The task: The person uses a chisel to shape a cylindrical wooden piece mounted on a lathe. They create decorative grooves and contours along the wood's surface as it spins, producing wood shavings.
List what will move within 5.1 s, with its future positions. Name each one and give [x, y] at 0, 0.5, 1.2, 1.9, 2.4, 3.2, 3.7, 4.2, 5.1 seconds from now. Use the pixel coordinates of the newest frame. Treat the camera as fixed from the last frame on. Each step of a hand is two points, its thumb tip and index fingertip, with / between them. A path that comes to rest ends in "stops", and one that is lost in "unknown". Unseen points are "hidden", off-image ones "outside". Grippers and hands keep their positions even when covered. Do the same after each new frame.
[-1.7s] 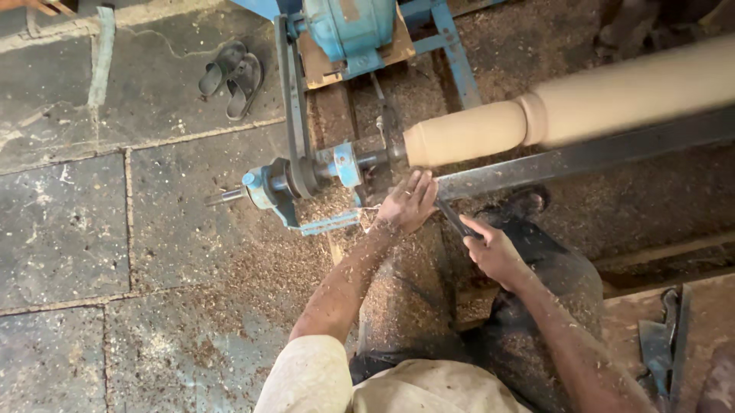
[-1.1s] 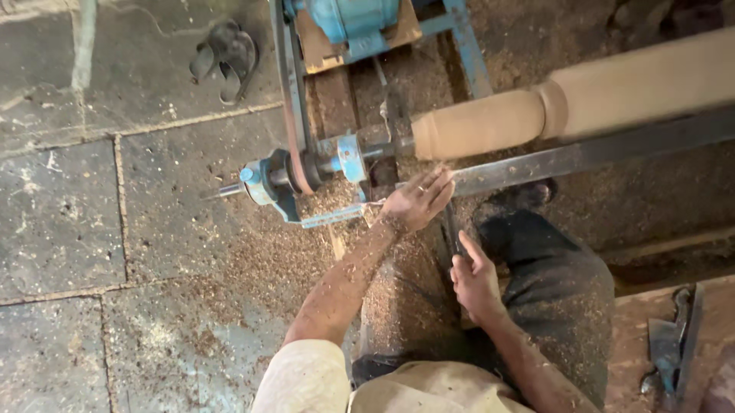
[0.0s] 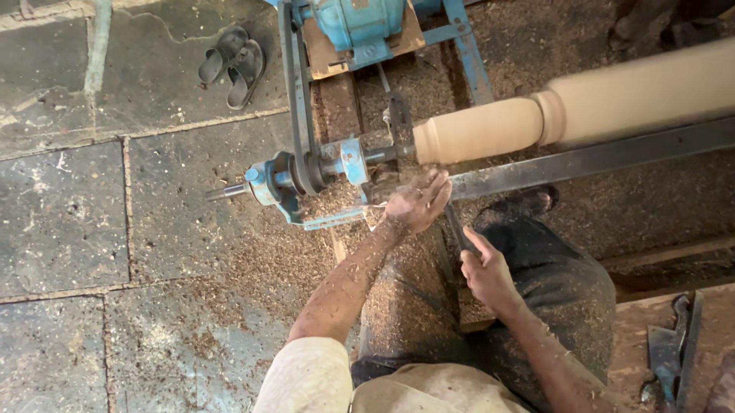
left hand: [441, 194]/[447, 180] [442, 197]/[446, 179] [439, 208]/[441, 181] [443, 204]/[453, 184] [445, 202]/[453, 183] [443, 199]/[449, 180] [441, 198]/[446, 179] [443, 197]/[443, 179] [439, 205]/[448, 187]
right hand: [462, 255]/[462, 230] [466, 253]/[463, 229] [469, 248]/[464, 225] [455, 261]/[460, 238] [459, 258]/[463, 234] [462, 254]/[465, 229] [464, 253]/[464, 230] [467, 251]/[465, 227] [450, 264]/[456, 239]

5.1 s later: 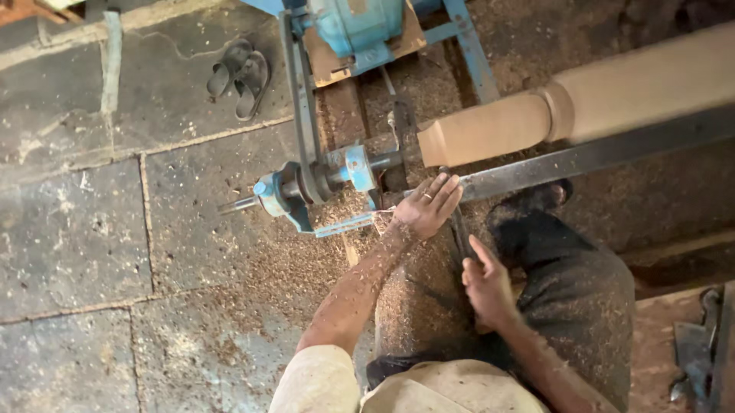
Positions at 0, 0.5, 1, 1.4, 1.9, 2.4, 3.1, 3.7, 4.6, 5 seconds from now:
dark flat steel chisel: [462, 237] [461, 237] [469, 230] [455, 236] [467, 228] [454, 238] [459, 236] [467, 229] [466, 241] [479, 246]
left hand: [449, 206]/[458, 187] [451, 205]/[457, 185] [450, 205]/[451, 184] [454, 208]/[452, 187] [445, 201]/[449, 183] [454, 208]/[454, 187] [451, 205]/[451, 184] [447, 206]/[446, 186] [472, 258]/[472, 270] [449, 214]/[455, 194]
right hand: [464, 265]/[469, 239] [466, 265]/[469, 241] [485, 257]/[482, 232] [454, 265]/[460, 241] [479, 254]/[476, 228] [454, 264]/[460, 241] [462, 262]/[465, 236] [481, 255]/[476, 230] [496, 311]/[518, 298] [487, 280]/[477, 282]

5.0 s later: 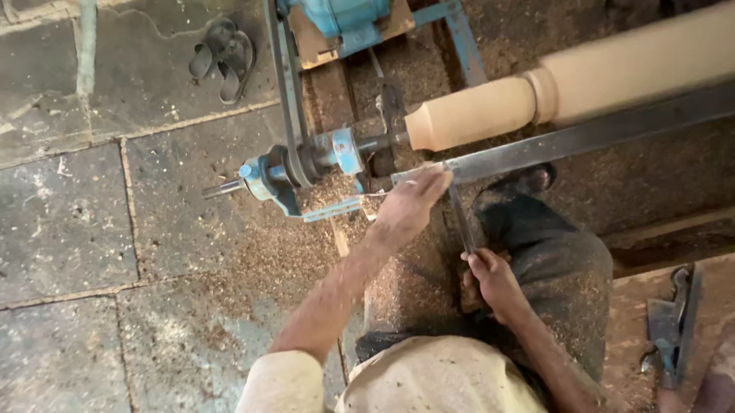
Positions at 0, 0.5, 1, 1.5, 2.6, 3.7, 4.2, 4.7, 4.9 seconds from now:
dark flat steel chisel: [463, 224] [463, 218] [464, 216] [455, 221] [464, 211] [468, 219] [471, 217] stops
left hand: [433, 191]/[439, 172] [445, 191]/[456, 171] [443, 188]/[453, 166] [442, 191]/[454, 170] [439, 187]/[453, 163] [446, 189]/[463, 170] [447, 185]/[462, 165] stops
right hand: [471, 257]/[462, 259] [468, 242]/[466, 217] [469, 237]/[468, 212] [455, 243]/[459, 219] [469, 235]/[467, 208] [470, 242]/[471, 216] [475, 235]/[474, 211] [489, 234]/[482, 209] [481, 234]/[478, 209]

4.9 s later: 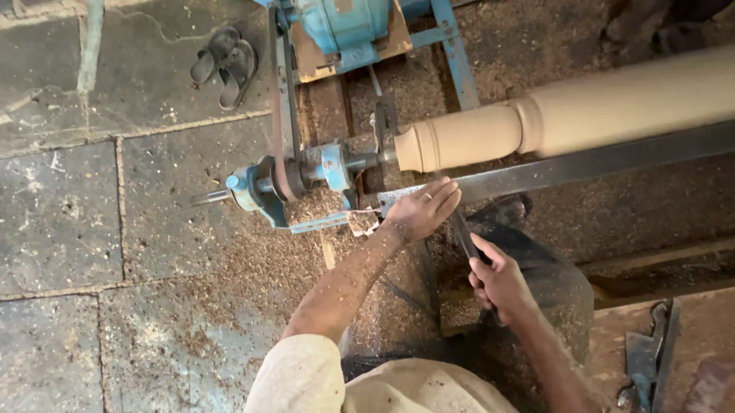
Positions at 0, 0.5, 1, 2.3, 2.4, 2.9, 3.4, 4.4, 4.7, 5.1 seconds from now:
dark flat steel chisel: [465, 239] [457, 246] [475, 239] [467, 243] [468, 239] [474, 236] [452, 248] [470, 239] [458, 252] [454, 251]
left hand: [440, 208]/[455, 191] [440, 211]/[453, 192] [447, 211]/[462, 193] [447, 208]/[463, 192] [447, 208]/[463, 191] [448, 210]/[459, 190] [451, 214]/[457, 192] [446, 211]/[458, 192] [449, 215]/[459, 195] [445, 221]/[463, 204]
right hand: [471, 261]/[470, 236] [459, 264]/[461, 238] [482, 262]/[482, 236] [467, 266]/[470, 241] [469, 262]/[470, 235] [483, 257]/[478, 234] [448, 262]/[453, 241] [474, 258]/[474, 235] [458, 268]/[463, 248] [454, 272]/[461, 249]

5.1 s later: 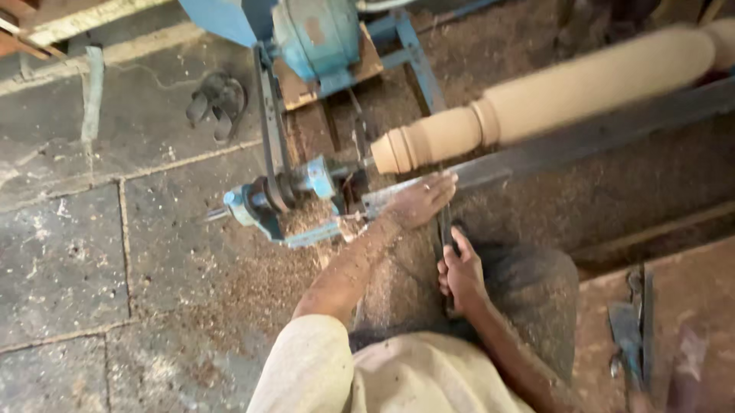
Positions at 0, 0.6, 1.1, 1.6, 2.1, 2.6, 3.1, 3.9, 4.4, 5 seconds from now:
dark flat steel chisel: [446, 234] [465, 220] [454, 224] [467, 215] [447, 225] [468, 221] [459, 225] [481, 211] [398, 206] [460, 220]
left hand: [435, 207]/[451, 189] [442, 200]/[451, 179] [441, 198]/[451, 181] [440, 197]/[450, 177] [447, 193]/[449, 176] [443, 197]/[453, 177] [444, 200]/[458, 182] [435, 255]/[444, 224] [415, 234]/[418, 235] [446, 202]/[468, 185]
right hand: [446, 252]/[452, 232] [474, 240]/[471, 219] [456, 245]/[459, 224] [475, 235]/[470, 214] [445, 243]/[449, 225] [472, 241]/[468, 221] [459, 244]/[463, 220] [480, 230]/[488, 213] [414, 255]/[425, 228] [460, 247]/[464, 227]

